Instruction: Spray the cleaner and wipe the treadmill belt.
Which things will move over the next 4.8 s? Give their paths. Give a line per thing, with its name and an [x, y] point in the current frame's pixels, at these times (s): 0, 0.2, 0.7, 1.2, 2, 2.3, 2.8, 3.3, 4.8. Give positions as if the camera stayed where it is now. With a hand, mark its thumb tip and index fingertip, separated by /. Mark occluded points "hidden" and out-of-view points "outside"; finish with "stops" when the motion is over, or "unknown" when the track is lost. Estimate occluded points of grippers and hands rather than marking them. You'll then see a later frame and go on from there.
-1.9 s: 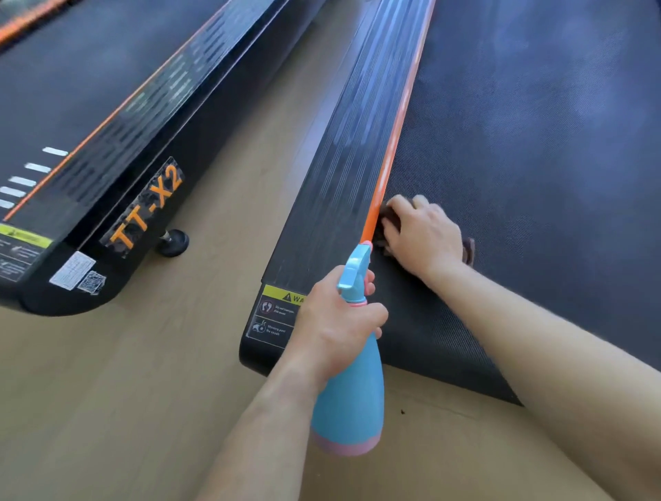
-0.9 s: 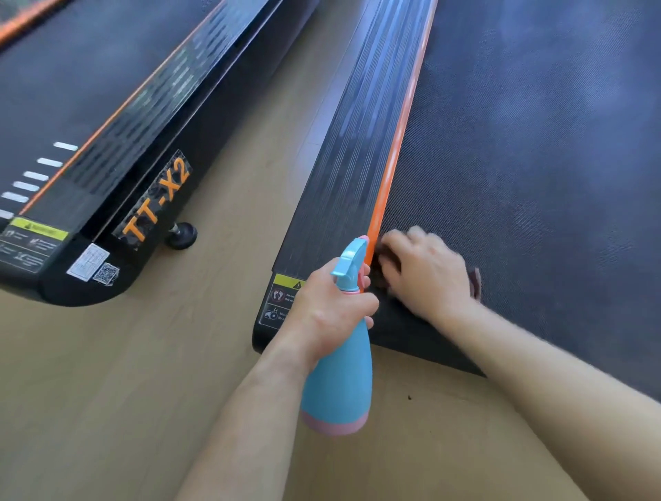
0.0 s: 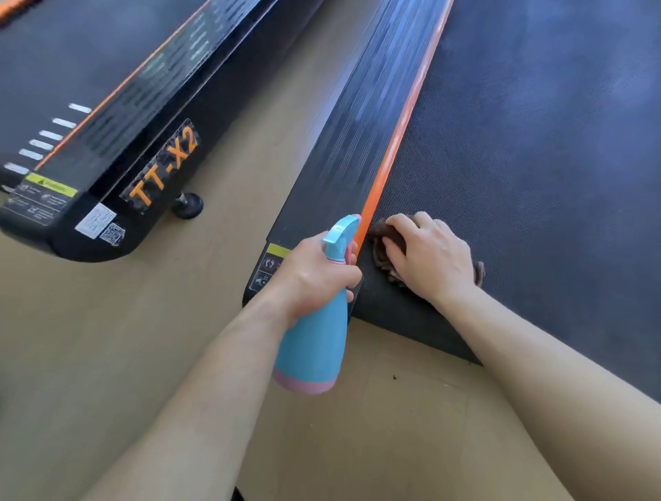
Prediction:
blue and pink spray bottle: [321, 318] [325, 324] [367, 347] [502, 413] [455, 379] [466, 372] [463, 361] [420, 345] [316, 337]
brown cleaning cloth: [418, 258] [439, 314] [490, 334] outside [608, 372] [653, 314] [614, 298] [518, 295] [404, 296]
left hand: [355, 279]/[361, 256] [355, 284]/[365, 263] [406, 317]/[424, 284] [557, 417]/[581, 398] [504, 370]/[531, 333] [504, 354]/[540, 328] [498, 336]/[541, 301] [462, 321]/[487, 290] [352, 304]/[376, 265]
right hand: [385, 242]/[393, 228] [405, 303]/[413, 289] [455, 321]/[459, 304] [632, 418]/[642, 410] [574, 346]/[587, 334] [636, 277]/[649, 276] [603, 265]/[616, 264] [493, 272]/[506, 262] [376, 279]/[389, 266]

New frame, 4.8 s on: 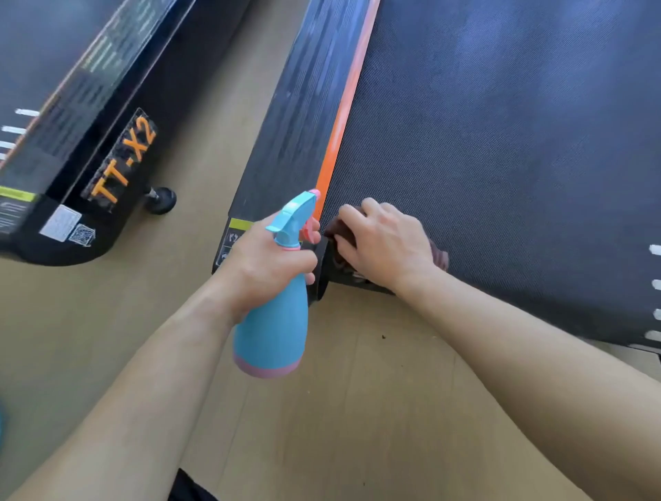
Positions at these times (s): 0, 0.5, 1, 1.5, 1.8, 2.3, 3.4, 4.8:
blue and pink spray bottle: [278, 297] [286, 279] [370, 292] [542, 349] [577, 373] [521, 324] [514, 317] [481, 321]
brown cleaning cloth: [370, 251] [374, 254] [481, 262] outside outside outside outside [584, 300]
left hand: [309, 262]/[328, 220] [315, 246]/[329, 210] [403, 265]/[430, 231] [601, 340]/[621, 321] [652, 370]/[651, 355] [571, 305]/[607, 279] [570, 306]/[590, 276] [534, 315]/[578, 273]
right hand: [339, 238]/[353, 224] [344, 242]/[355, 228] [462, 241]/[477, 232] [633, 373]/[655, 370] [658, 388]/outside outside outside [565, 278]/[584, 275]

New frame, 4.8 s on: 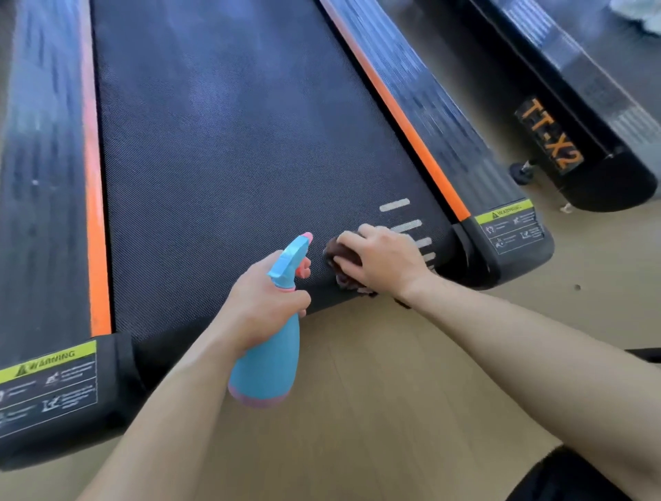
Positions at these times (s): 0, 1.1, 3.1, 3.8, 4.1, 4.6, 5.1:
blue and pink spray bottle: [274, 332] [384, 370] [291, 419] [310, 407] [317, 416] [287, 450] [296, 447]
brown cleaning cloth: [358, 265] [437, 341] [359, 293] [420, 271] [422, 275] [392, 272] [390, 310]
left hand: [305, 304]/[321, 257] [400, 354]/[410, 333] [314, 399]/[311, 353] [330, 387]/[326, 349] [335, 391]/[339, 358] [307, 423]/[302, 372] [314, 420]/[309, 373]
right hand: [339, 257]/[351, 248] [433, 321]/[435, 313] [351, 290]/[364, 276] [419, 264]/[432, 250] [432, 262]/[447, 251] [391, 268]/[404, 254] [386, 305]/[394, 287]

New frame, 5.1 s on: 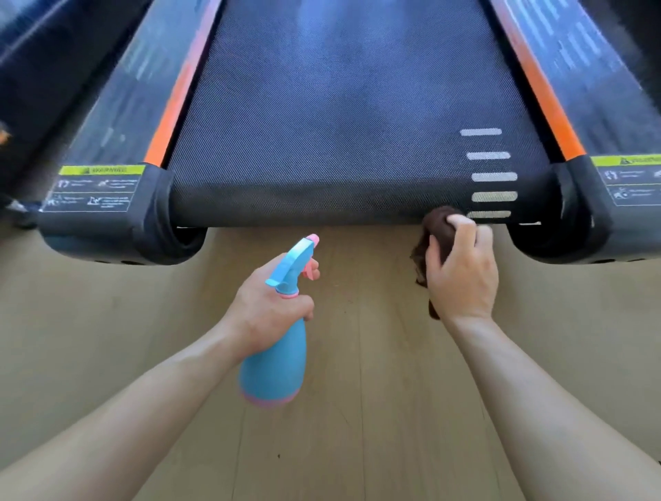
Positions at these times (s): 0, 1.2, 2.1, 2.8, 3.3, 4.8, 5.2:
blue and pink spray bottle: [281, 329] [229, 334] [173, 338] [166, 334] [174, 323] [99, 366] [104, 361]
brown cleaning cloth: [438, 249] [368, 215] [269, 212] [304, 211] [283, 214] [232, 219] [216, 208]
left hand: [309, 309]/[321, 266] [254, 314]/[263, 279] [197, 315]/[206, 272] [184, 310]/[193, 279] [190, 300]/[199, 261] [118, 341]/[130, 305] [122, 336]/[132, 298]
right hand: [434, 240]/[451, 221] [372, 212]/[359, 197] [261, 208]/[246, 204] [298, 211]/[284, 209] [281, 211]/[260, 214] [225, 218]/[213, 221] [202, 207]/[207, 193]

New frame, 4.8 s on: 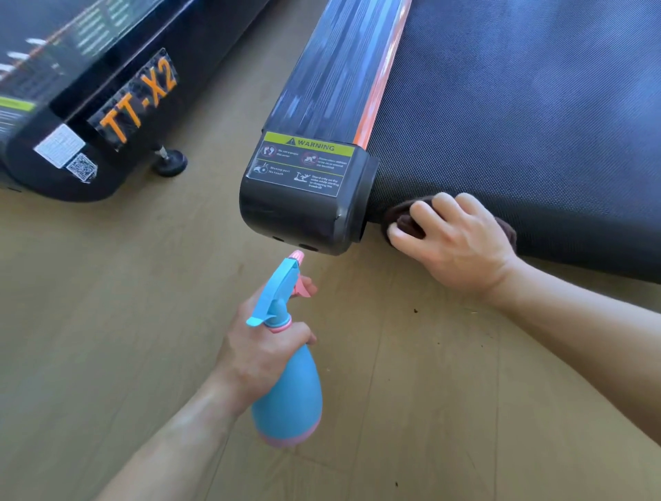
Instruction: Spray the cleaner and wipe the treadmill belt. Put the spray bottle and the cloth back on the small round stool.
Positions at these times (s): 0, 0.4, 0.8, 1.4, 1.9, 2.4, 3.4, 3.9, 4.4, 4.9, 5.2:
blue and pink spray bottle: [284, 356] [286, 350] [294, 348] [297, 340] [299, 347] [322, 340] [404, 330] hidden hidden hidden hidden
brown cleaning cloth: [429, 225] [416, 209] [408, 205] [408, 215] [413, 219] [415, 210] [530, 313] hidden hidden hidden hidden
left hand: [308, 336]/[311, 296] [310, 330]/[313, 288] [318, 328]/[323, 288] [318, 321]/[323, 281] [323, 324]/[330, 274] [346, 319]/[352, 276] [426, 307]/[450, 257] unknown
right hand: [424, 223]/[401, 221] [401, 204]/[408, 190] [395, 199]/[402, 182] [402, 213]/[382, 211] [406, 208]/[388, 208] [405, 208]/[411, 194] [503, 288]/[517, 273] unknown

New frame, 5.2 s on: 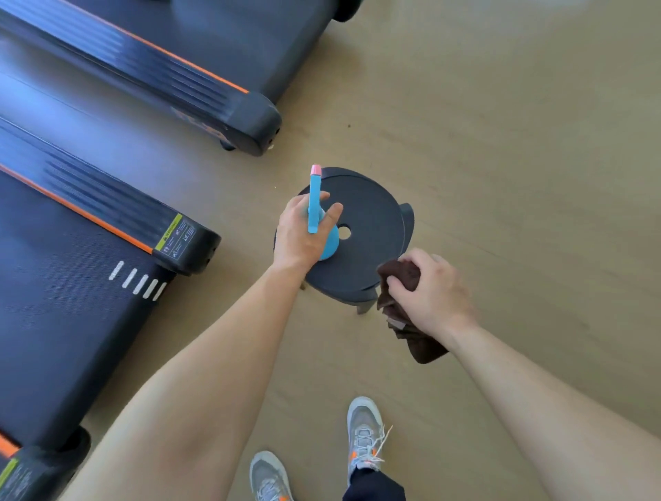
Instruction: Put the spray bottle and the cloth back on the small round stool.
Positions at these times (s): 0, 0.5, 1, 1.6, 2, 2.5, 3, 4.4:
brown cleaning cloth: [407, 308] [353, 282] [318, 296] [349, 311] [336, 305] [328, 322] [340, 318] [370, 242]
left hand: [338, 204]/[326, 196] [336, 275]/[341, 277] [306, 275]/[310, 272] [304, 302]/[300, 289] [302, 295]/[294, 282] [255, 277]/[259, 267] [318, 319]/[321, 313] [342, 271]/[327, 255]
right hand: [392, 277]/[399, 271] [341, 279]/[358, 243] [336, 298]/[338, 285] [330, 288]/[347, 289] [405, 311]/[392, 311] [392, 347]/[407, 340] [353, 313]/[360, 307] [382, 215]/[389, 191]

